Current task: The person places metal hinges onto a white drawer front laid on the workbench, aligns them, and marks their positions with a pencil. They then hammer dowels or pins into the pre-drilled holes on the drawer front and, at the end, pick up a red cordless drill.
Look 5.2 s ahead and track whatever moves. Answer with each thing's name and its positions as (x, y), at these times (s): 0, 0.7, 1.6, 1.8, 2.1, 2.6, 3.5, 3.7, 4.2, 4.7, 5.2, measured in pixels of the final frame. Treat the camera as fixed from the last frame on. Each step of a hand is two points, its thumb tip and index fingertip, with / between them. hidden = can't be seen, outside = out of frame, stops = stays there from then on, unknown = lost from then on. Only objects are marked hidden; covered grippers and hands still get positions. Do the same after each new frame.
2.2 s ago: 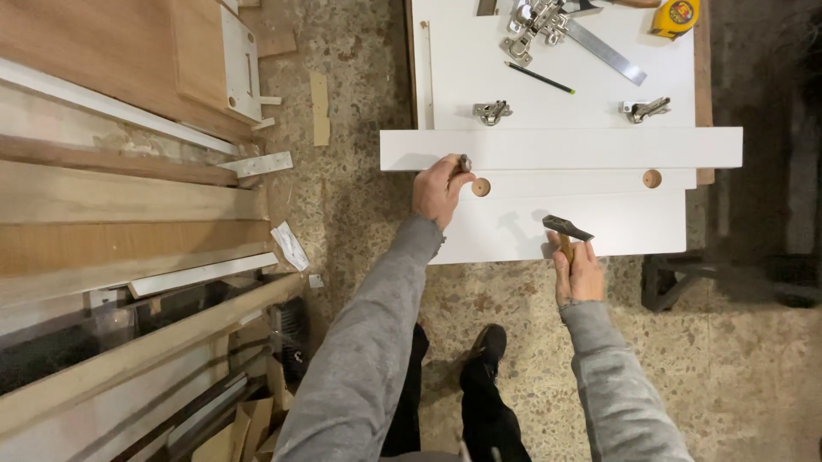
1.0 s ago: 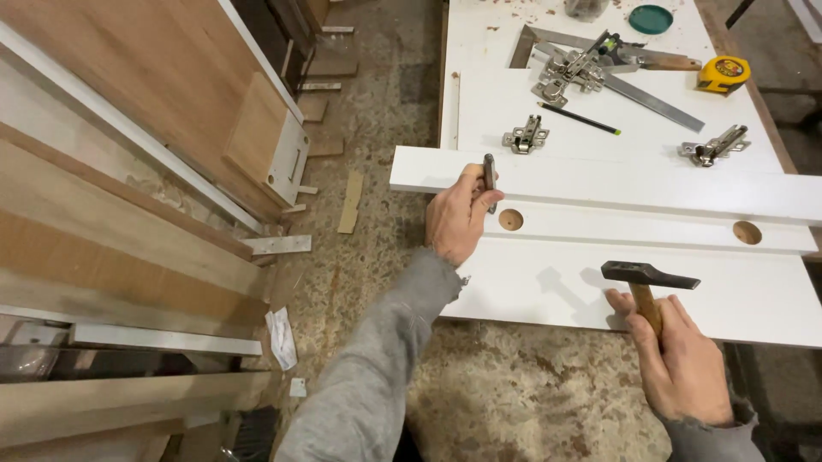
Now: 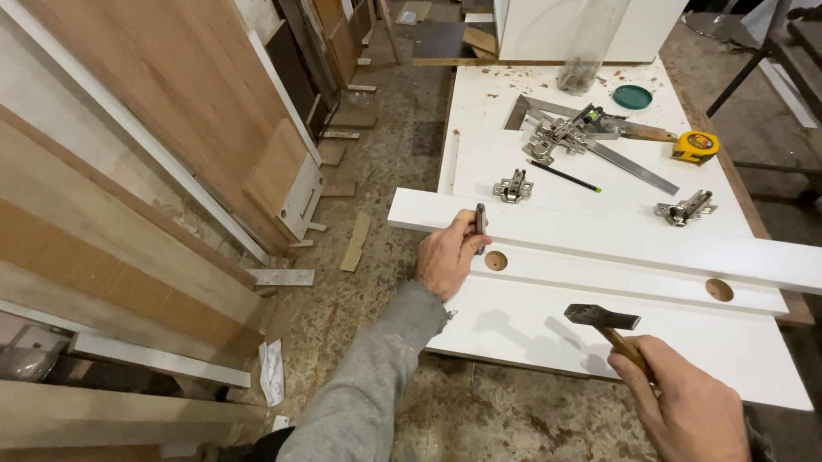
wooden-handled hammer: (624, 346) (640, 371) (639, 372) (615, 312) (547, 206) (548, 184) (555, 172) (539, 197) (633, 300) (633, 321) (631, 321)
steel center punch: (480, 225) (481, 224) (485, 225) (488, 226) (494, 221) (492, 223) (490, 218) (491, 217) (498, 209) (510, 233) (510, 237)
left hand: (486, 232)/(480, 225) (486, 234)/(481, 224) (488, 236)/(481, 226) (490, 239)/(484, 226) (496, 234)/(489, 220) (493, 235)/(490, 215) (493, 231)/(487, 214) (493, 231)/(488, 215) (495, 220)/(495, 210) (513, 249)/(511, 240) (508, 251)/(508, 240)
right hand: (615, 362)/(626, 365) (623, 379)/(626, 379) (629, 382)/(630, 376) (610, 331)/(621, 325) (558, 227)/(568, 217) (554, 207)/(561, 198) (554, 202)/(556, 186) (554, 213)/(556, 197) (640, 321)/(652, 294) (640, 331)/(649, 307) (635, 333)/(647, 309)

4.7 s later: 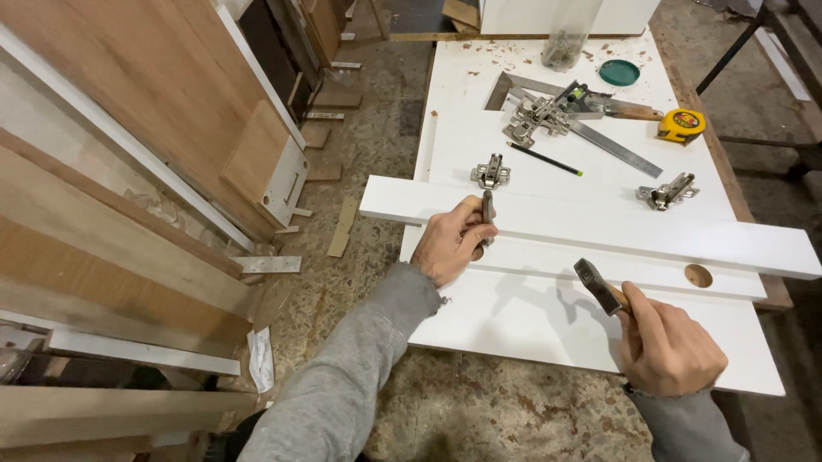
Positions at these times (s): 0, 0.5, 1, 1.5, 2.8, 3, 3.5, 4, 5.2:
wooden-handled hammer: (615, 296) (613, 297) (611, 295) (610, 295) (610, 270) (613, 270) (613, 269) (613, 270) (566, 165)
right hand: (623, 306)/(631, 282) (618, 308)/(628, 283) (616, 307)/(628, 283) (615, 308)/(627, 282) (610, 285)/(627, 270) (611, 283)/(627, 267) (612, 282)/(628, 265) (611, 283)/(628, 267) (556, 200)/(565, 173)

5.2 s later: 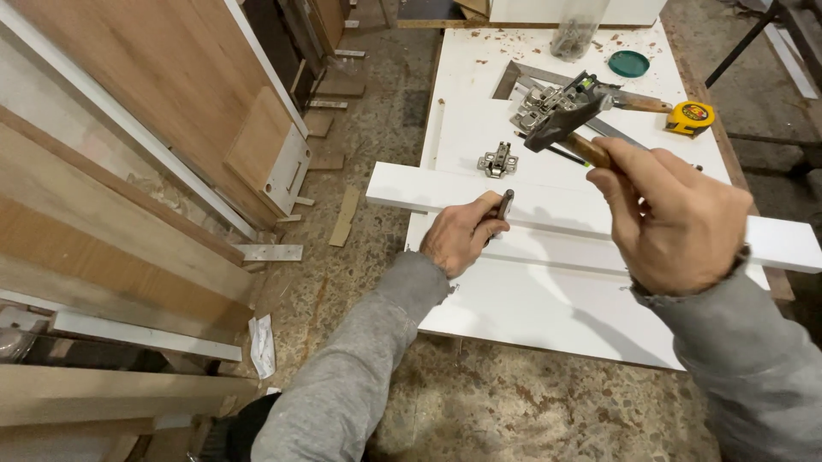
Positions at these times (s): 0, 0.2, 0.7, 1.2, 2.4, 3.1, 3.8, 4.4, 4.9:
wooden-handled hammer: (588, 150) (572, 172) (751, 283) outside outside outside stops
steel center punch: (503, 208) (505, 207) (486, 190) (652, 221) (724, 227) (722, 226) (725, 228) stops
left hand: (505, 225)/(504, 206) (505, 222)/(504, 207) (495, 205)/(493, 197) (644, 239)/(636, 230) (722, 240)/(721, 229) stops
right hand: (575, 185)/(586, 159) (590, 197)/(592, 172) (742, 299)/(759, 300) outside outside outside stops

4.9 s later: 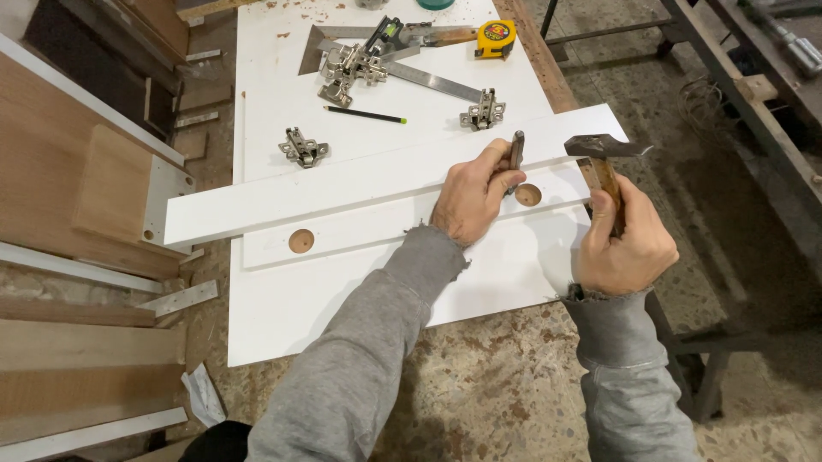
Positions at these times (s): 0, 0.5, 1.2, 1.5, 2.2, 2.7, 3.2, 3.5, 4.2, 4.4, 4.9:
wooden-handled hammer: (608, 180) (609, 180) (609, 181) (609, 181) (610, 181) (610, 180) (610, 120) (639, 79) (703, 279) (676, 340) (651, 362)
steel center punch: (516, 155) (517, 156) (518, 158) (518, 157) (519, 157) (522, 157) (528, 158) (526, 159) (505, 140) (511, 141) (567, 134)
left hand: (516, 170)/(514, 157) (518, 171)/(516, 160) (518, 172)/(517, 162) (518, 172)/(517, 162) (519, 174)/(518, 161) (522, 174)/(519, 162) (530, 177)/(522, 168) (529, 178)/(522, 166) (512, 156)/(510, 147) (519, 154)/(518, 145) (575, 150)/(567, 145)
right hand: (601, 187)/(611, 180) (601, 188)/(613, 182) (604, 191)/(614, 183) (606, 192)/(614, 182) (607, 192)/(616, 182) (605, 190)/(615, 182) (619, 134)/(633, 102) (618, 120)/(626, 88) (700, 295)/(705, 286) (674, 350)/(675, 340) (650, 379)/(649, 369)

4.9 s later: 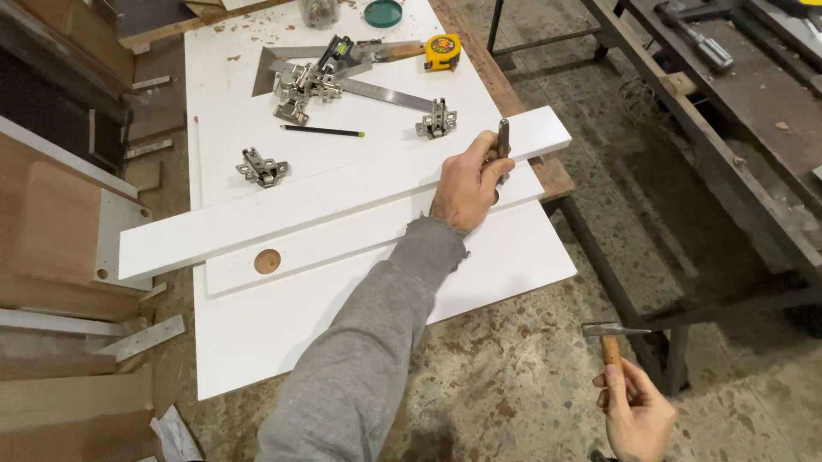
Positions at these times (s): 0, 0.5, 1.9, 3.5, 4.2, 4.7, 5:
wooden-handled hammer: (611, 353) (610, 361) (625, 182) hidden (533, 56) (402, 105) (429, 110)
steel center punch: (502, 145) (504, 152) (513, 159) (401, 150) (298, 153) (304, 141) (321, 135)
left hand: (511, 160)/(504, 155) (510, 168)/(505, 162) (517, 176)/(506, 167) (414, 149)/(415, 149) (307, 161)/(298, 171) (310, 155)/(294, 152) (312, 122)/(289, 107)
right hand: (612, 370)/(611, 360) (611, 376)/(610, 367) (641, 198)/(650, 156) unknown

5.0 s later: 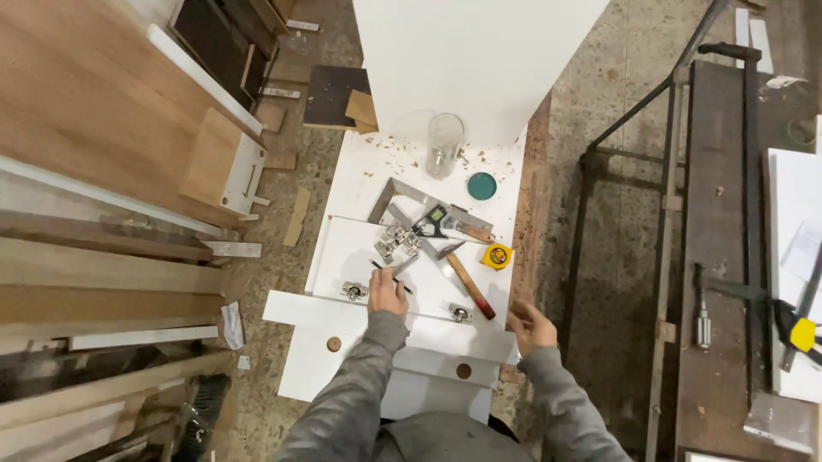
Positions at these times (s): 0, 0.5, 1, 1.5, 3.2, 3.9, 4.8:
left hand: (400, 287)/(393, 273) (513, 357)/(507, 343) (530, 371)/(530, 355) (524, 340)/(526, 318) (546, 94)/(543, 99) (502, 7)/(500, 16) (485, 0)/(481, 9)
right hand: (513, 318)/(517, 301) (619, 380)/(616, 366) (678, 396)/(673, 386) (690, 312)/(682, 306) outside outside outside

